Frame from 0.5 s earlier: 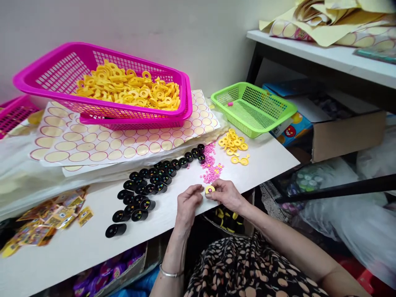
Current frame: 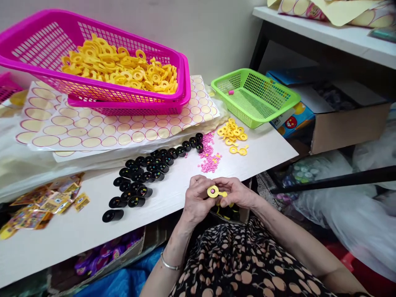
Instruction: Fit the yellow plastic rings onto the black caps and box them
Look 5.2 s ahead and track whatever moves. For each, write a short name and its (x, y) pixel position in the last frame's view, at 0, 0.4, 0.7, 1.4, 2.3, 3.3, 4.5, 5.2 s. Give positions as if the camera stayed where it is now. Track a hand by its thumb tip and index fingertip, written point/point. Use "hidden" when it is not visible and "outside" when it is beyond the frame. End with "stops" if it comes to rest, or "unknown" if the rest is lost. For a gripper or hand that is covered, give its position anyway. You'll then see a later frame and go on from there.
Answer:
yellow plastic ring with hinged lid: (213, 191) (221, 203) (221, 204) (228, 209) hidden hidden hidden hidden
black cap: hidden (215, 205) (214, 206) (221, 211) hidden hidden hidden hidden
black cap: (200, 148) (200, 148) (200, 148) (200, 148) (200, 148) (197, 145) (201, 180) (204, 179)
left hand: (219, 196)/(217, 188) (228, 205)/(229, 200) (225, 205)/(229, 202) (236, 214)/(235, 209) (206, 214)/(204, 209) (204, 148)/(197, 149) (205, 184)/(203, 175) (207, 184)/(205, 176)
right hand: (222, 208)/(210, 185) (222, 216)/(211, 199) (221, 211)/(212, 202) (226, 220)/(218, 201) (237, 212)/(233, 204) (246, 156)/(243, 154) (224, 158)/(221, 160) (221, 157)/(219, 160)

